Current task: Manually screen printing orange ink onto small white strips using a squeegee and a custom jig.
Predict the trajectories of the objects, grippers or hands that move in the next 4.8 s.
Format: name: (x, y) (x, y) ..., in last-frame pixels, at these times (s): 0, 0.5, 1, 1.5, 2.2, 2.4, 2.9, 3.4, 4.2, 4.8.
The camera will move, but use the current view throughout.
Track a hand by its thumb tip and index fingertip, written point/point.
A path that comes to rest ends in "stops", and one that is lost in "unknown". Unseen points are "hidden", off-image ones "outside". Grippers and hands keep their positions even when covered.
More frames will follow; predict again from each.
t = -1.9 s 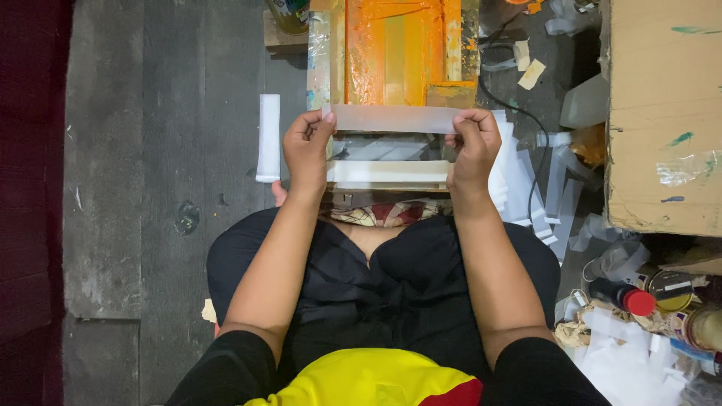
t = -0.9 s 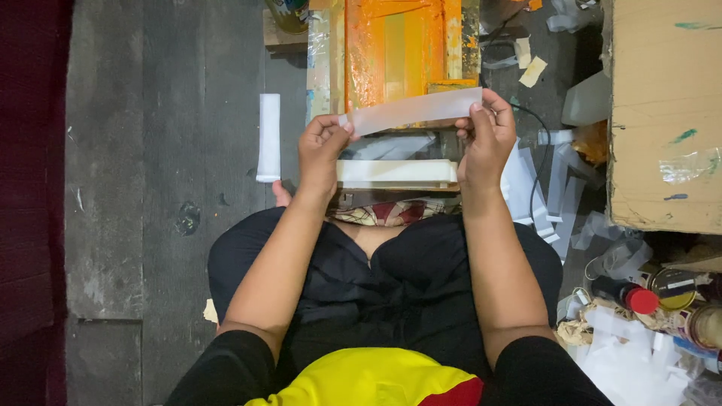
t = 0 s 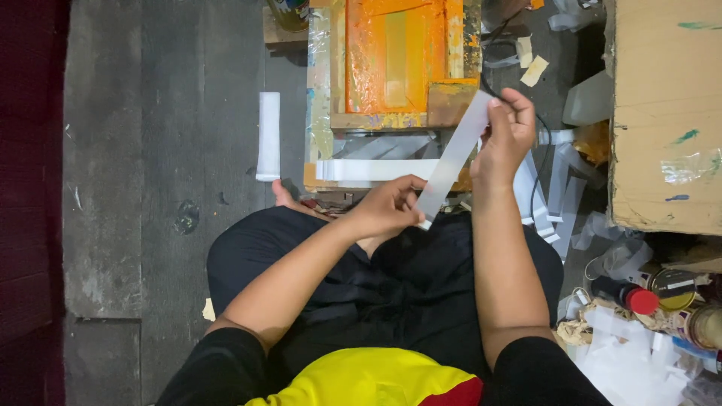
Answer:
translucent white strip: (455, 159) (432, 180) (403, 152) (388, 143) (381, 138) (384, 143) (406, 168) (432, 124) (382, 96) (390, 91)
wooden printing screen with orange ink: (397, 43) (397, 43) (397, 43) (397, 43) (397, 43) (394, 41) (396, 14) (396, 4) (393, 6) (394, 10)
small wooden squeegee: (451, 101) (451, 101) (451, 101) (451, 101) (451, 101) (453, 96) (472, 53) (477, 33) stops
left hand: (420, 218)/(429, 192) (430, 243)/(434, 223) (416, 211)/(416, 198) (404, 196)/(391, 194) (408, 191)/(398, 189) (408, 191)/(391, 201) (419, 205)/(406, 217) (415, 168)/(422, 145) (395, 156)/(385, 134) (406, 165)/(392, 137)
right hand: (495, 103)/(509, 93) (438, 115)/(446, 101) (439, 126)/(436, 98) (431, 130)/(425, 113) (424, 132)/(421, 102) (430, 122)/(422, 103) (428, 88)/(441, 65) (437, 70)/(452, 30) (437, 74)/(451, 35) (437, 77)/(450, 39)

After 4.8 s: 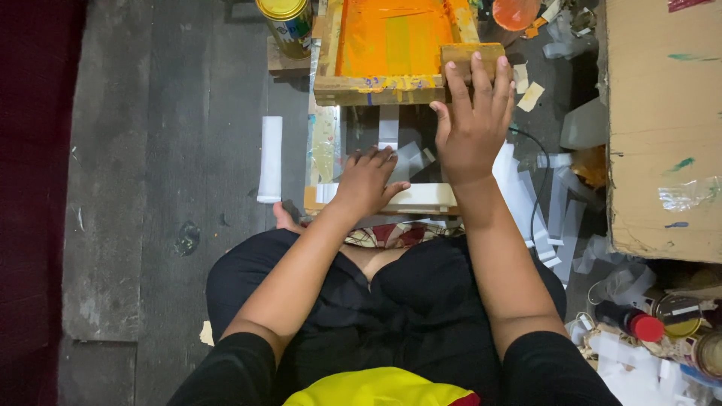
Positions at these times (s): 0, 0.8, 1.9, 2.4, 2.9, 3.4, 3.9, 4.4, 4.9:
wooden printing screen with orange ink: (394, 35) (395, 37) (396, 38) (396, 38) (394, 42) (393, 44) (394, 48) (395, 52) (395, 55)
small wooden squeegee: (472, 62) (472, 64) (473, 63) (472, 65) (470, 68) (467, 70) (467, 74) (464, 83) (462, 91)
left hand: (406, 184)/(393, 156) (407, 185)/(394, 159) (391, 151)/(383, 120) (376, 141)/(357, 105) (366, 134)/(341, 99) (359, 130)/(330, 98) (347, 128)/(328, 98) (351, 130)/(332, 104) (349, 131)/(335, 108)
right hand: (437, 100)/(449, 64) (437, 101)/(449, 67) (437, 99)/(448, 66) (436, 101)/(448, 68) (433, 104)/(445, 71) (431, 104)/(442, 74) (428, 107)/(448, 76) (428, 118)/(454, 79) (422, 128)/(453, 84)

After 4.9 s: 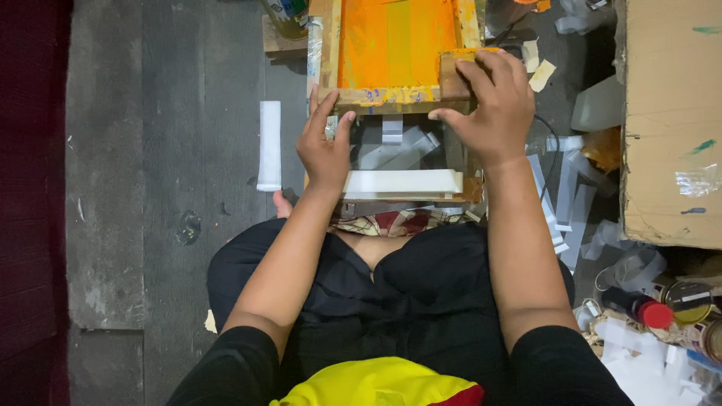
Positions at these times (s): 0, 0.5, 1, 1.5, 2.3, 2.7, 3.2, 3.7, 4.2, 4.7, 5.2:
wooden printing screen with orange ink: (398, 35) (399, 38) (399, 43) (399, 48) (400, 53) stops
small wooden squeegee: (469, 72) (468, 81) (465, 90) (459, 102) (456, 110) stops
left hand: (350, 118)/(335, 93) (350, 124)/(337, 98) (350, 132)/(341, 103) (351, 141)/(344, 112) (355, 142)/(348, 116) (352, 144)/(347, 117) (354, 144)/(348, 110) (365, 145)/(348, 96) (362, 149)/(348, 96) (364, 151)/(341, 85) (371, 146)/(331, 81)
right hand: (427, 113)/(460, 65) (434, 124)/(457, 69) (435, 131)/(450, 70) (433, 139)/(441, 81) (430, 142)/(431, 91) (429, 144)/(432, 91) (427, 144)/(432, 90) (431, 144)/(432, 87) (429, 149)/(432, 81) (427, 148)/(433, 78) (431, 143)/(431, 81)

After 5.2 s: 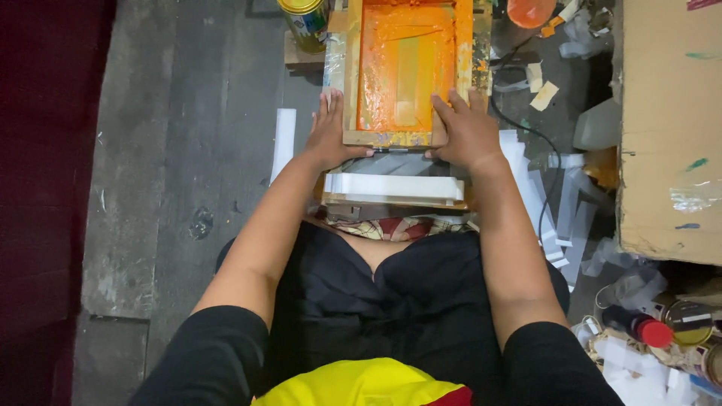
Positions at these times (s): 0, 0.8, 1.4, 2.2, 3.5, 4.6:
small wooden squeegee: (456, 123) (440, 96) (419, 97) (416, 129) (411, 122) (409, 113)
left hand: (374, 154)/(340, 92) (367, 165)/(342, 108) stops
right hand: (432, 153)/(433, 96) (440, 104)/(435, 96) (413, 105)/(402, 79) (423, 141)/(409, 139) (415, 135)/(399, 118) (414, 123)/(403, 104)

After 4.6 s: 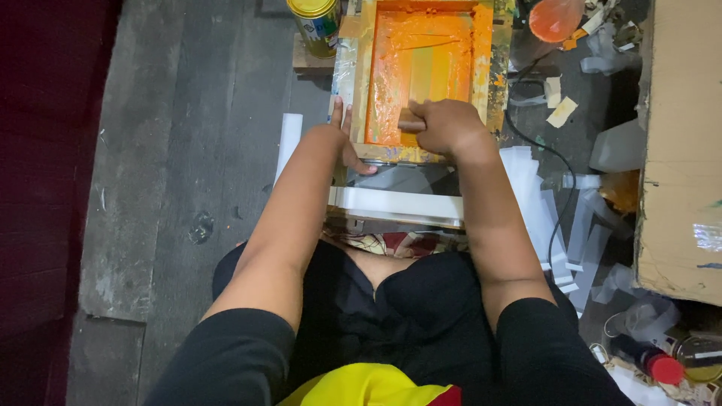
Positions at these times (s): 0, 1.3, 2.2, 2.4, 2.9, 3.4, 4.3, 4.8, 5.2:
small wooden squeegee: (424, 122) (424, 139) (429, 112) (424, 137) (431, 94) (429, 108) (430, 106) (424, 138) (432, 105)
right hand: (429, 133)/(418, 111) (431, 144)/(423, 141) (429, 121)/(420, 101) (429, 140)/(430, 143) (433, 98)/(430, 99) (430, 121)/(416, 88) (434, 117)/(420, 85) (424, 146)/(426, 142) (432, 111)/(433, 117)

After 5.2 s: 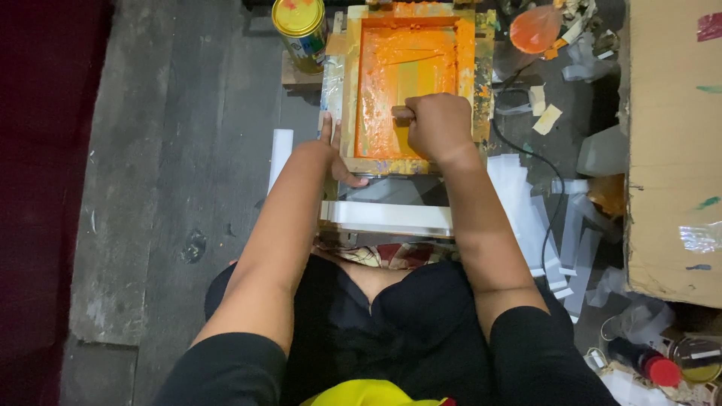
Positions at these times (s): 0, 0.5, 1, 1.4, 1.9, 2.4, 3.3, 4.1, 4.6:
small wooden squeegee: (417, 115) (415, 122) (409, 146) (412, 112) (409, 134) (409, 124) (409, 128) (400, 135) (410, 120)
right hand: (417, 120)/(418, 127) (416, 127)/(411, 123) (413, 146)/(415, 153) (414, 116)/(409, 121) (406, 144)/(397, 121) (404, 128)/(410, 139) (409, 135)/(397, 112) (412, 143)/(391, 130) (409, 128)/(399, 100)

